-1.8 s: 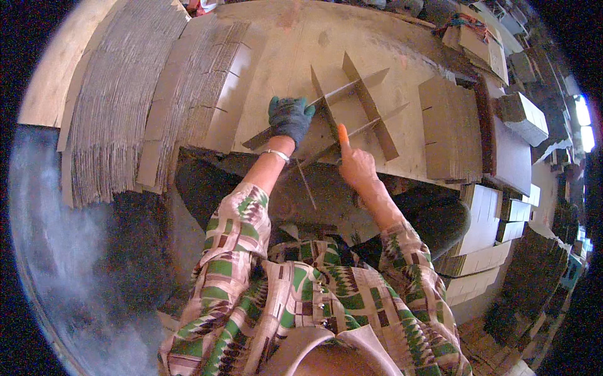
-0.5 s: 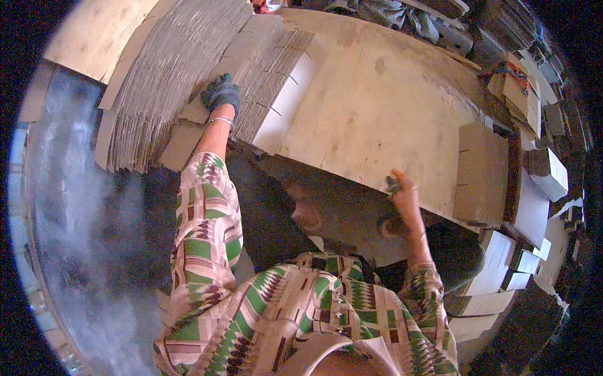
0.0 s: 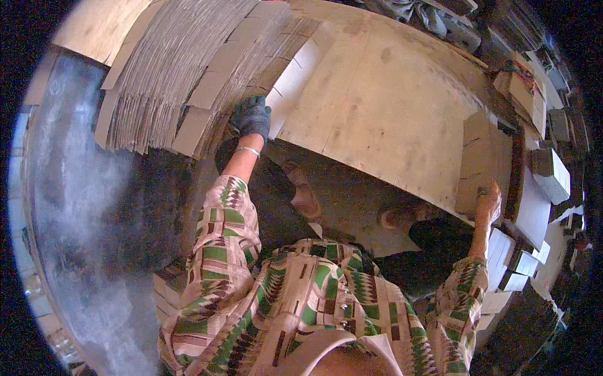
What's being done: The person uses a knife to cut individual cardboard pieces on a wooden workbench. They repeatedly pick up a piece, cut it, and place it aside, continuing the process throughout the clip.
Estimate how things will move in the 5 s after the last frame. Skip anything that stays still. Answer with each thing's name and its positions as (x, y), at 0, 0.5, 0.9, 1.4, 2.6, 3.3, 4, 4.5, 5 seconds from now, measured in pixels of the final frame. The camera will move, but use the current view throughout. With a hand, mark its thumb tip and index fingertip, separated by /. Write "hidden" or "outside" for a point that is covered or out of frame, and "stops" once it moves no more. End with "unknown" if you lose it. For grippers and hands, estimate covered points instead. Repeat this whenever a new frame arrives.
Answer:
long slotted cardboard strip: (292, 83) (383, 124) (403, 122) (388, 136) (403, 153) (393, 141) (373, 128) (376, 137) (383, 144)
short slotted cardboard strip: (477, 164) (391, 101) (377, 109) (376, 111) (358, 122) (346, 162) (325, 148) (319, 148) (316, 147)
long slotted cardboard strip: hidden (294, 75) (294, 75) (297, 67) (364, 113) (360, 105) (352, 106) stops
short slotted cardboard strip: hidden (445, 153) (445, 153) (445, 153) (445, 153) (445, 153) (453, 148) (458, 131) (418, 105)
left hand: (270, 110)/(261, 97) (355, 140)/(355, 133) (361, 154)/(363, 144) (304, 109)/(286, 83) (345, 129)/(341, 125) (343, 114)/(339, 109) (368, 140)/(365, 128) (389, 141)/(383, 130) (392, 147)/(385, 145)
right hand: (485, 194)/(490, 185) (404, 165)/(413, 131) (393, 163)/(394, 129) (396, 152)/(403, 119) (375, 163)/(370, 130) (379, 163)/(373, 142) (438, 197)/(453, 175) (445, 168)/(465, 140) (416, 153)/(430, 117)

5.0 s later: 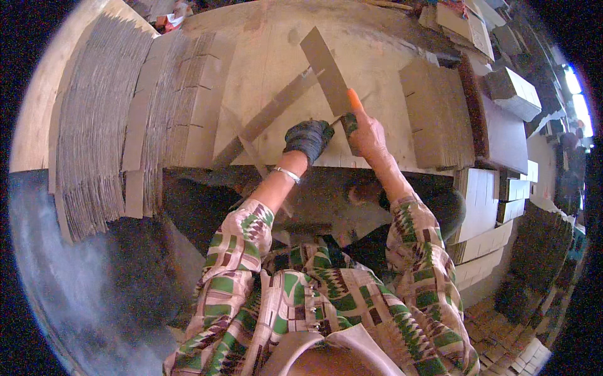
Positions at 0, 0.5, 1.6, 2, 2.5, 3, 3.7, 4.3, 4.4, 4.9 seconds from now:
long slotted cardboard strip: (318, 134) (312, 141) (311, 139) (318, 136) (319, 135) (314, 136) (318, 139) (321, 138) (314, 139) (282, 112)
short slotted cardboard strip: (258, 162) (257, 163) (260, 164) (262, 161) (265, 151) (268, 150) (275, 150) (274, 155) (276, 163) hidden
long slotted cardboard strip: (269, 113) (273, 112) (279, 113) (279, 113) (279, 113) (279, 113) (279, 113) (279, 113) (279, 113) (285, 102)
short slotted cardboard strip: (332, 86) (324, 86) (325, 100) (332, 100) (332, 100) (332, 100) (332, 100) (332, 100) (332, 100) hidden
short slotted cardboard strip: hidden hidden (419, 113) (419, 113) (421, 110) (404, 92) (307, 106) (303, 120) (305, 125) hidden
left hand: (329, 132)/(323, 132) (294, 97)/(290, 98) (320, 131)/(315, 134) (318, 146)/(304, 132) (305, 149)/(300, 147) (301, 151)/(298, 152) (308, 154)/(306, 153) (307, 144)/(299, 133) (283, 127)/(259, 111) (284, 123)/(281, 123)
right hand: (355, 129)/(354, 90) (349, 128)/(343, 90) (351, 124)/(338, 92) (395, 113)/(404, 89) (440, 129)/(441, 122) (413, 121)/(419, 100) (341, 146)/(331, 117) (340, 150)/(330, 122) (359, 134)/(358, 105) (296, 130)/(295, 119)

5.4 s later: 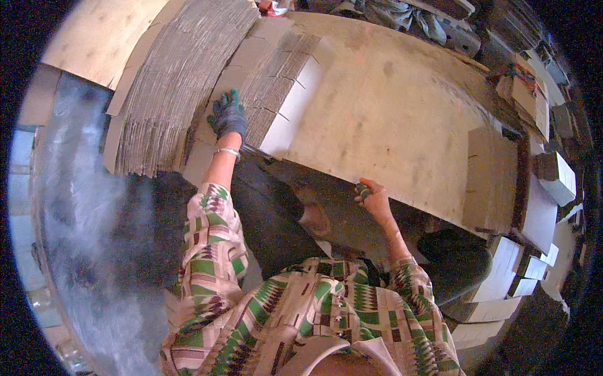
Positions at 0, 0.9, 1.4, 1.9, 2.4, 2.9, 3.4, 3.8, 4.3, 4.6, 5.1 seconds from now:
long slotted cardboard strip: (229, 105) (230, 93) stops
long slotted cardboard strip: (294, 105) (299, 97) (366, 138) (397, 150) (384, 167) (388, 156) (386, 187) (394, 187) (383, 175) (382, 164) (367, 161)
short slotted cardboard strip: (482, 179) (486, 176) (365, 115) (368, 136) (366, 137) (351, 122) (356, 145) (373, 172) (342, 183) (341, 179) (325, 180)
long slotted cardboard strip: hidden hidden (301, 98) (301, 98) (297, 96) (323, 118) (361, 138) (372, 138) (360, 139) (366, 139) (352, 137)
short slotted cardboard strip: hidden hidden hidden hidden hidden hidden hidden (481, 177) (481, 177) (478, 176) (438, 123)
left hand: (238, 105)/(232, 93) (280, 121)/(273, 114) (343, 154)/(342, 152) (362, 174)/(362, 169) (297, 130)/(279, 105) (310, 129)/(310, 124) (346, 153)/(347, 149) (367, 139)/(353, 119) (346, 145)/(338, 131) (392, 162)/(385, 136) (389, 157)/(384, 155)
right hand: (364, 191)/(361, 178) (495, 202)/(502, 190) (383, 176)/(395, 138) (387, 181)/(389, 148) (381, 171)/(396, 139) (377, 165)/(374, 127) (377, 180)/(370, 149) (401, 178)/(403, 148) (384, 179)/(384, 155) (484, 201)/(492, 194) (441, 176)/(452, 141)

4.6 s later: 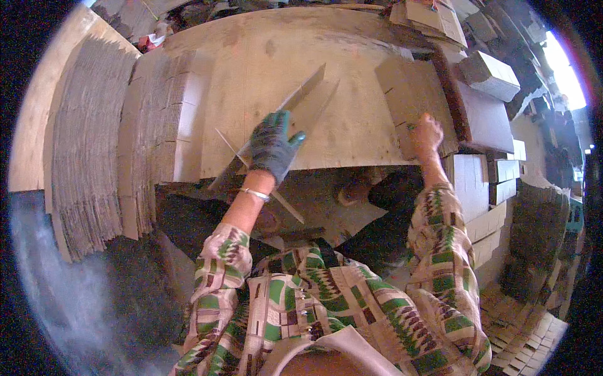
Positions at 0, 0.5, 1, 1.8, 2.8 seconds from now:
long slotted cardboard strip: (268, 127) (254, 131) (254, 131) (259, 125) (261, 120)
short slotted cardboard strip: (400, 108) (326, 79) (309, 87) (306, 89) (302, 103)
left hand: (303, 136)/(286, 115) (301, 132)/(296, 131) (308, 135)/(303, 137) (273, 105)/(274, 108) (281, 100)/(273, 100)
right hand: (418, 128)/(424, 119) (358, 126)/(354, 88) (333, 121)/(331, 90) (339, 128)/(329, 93) (334, 132)/(317, 103)

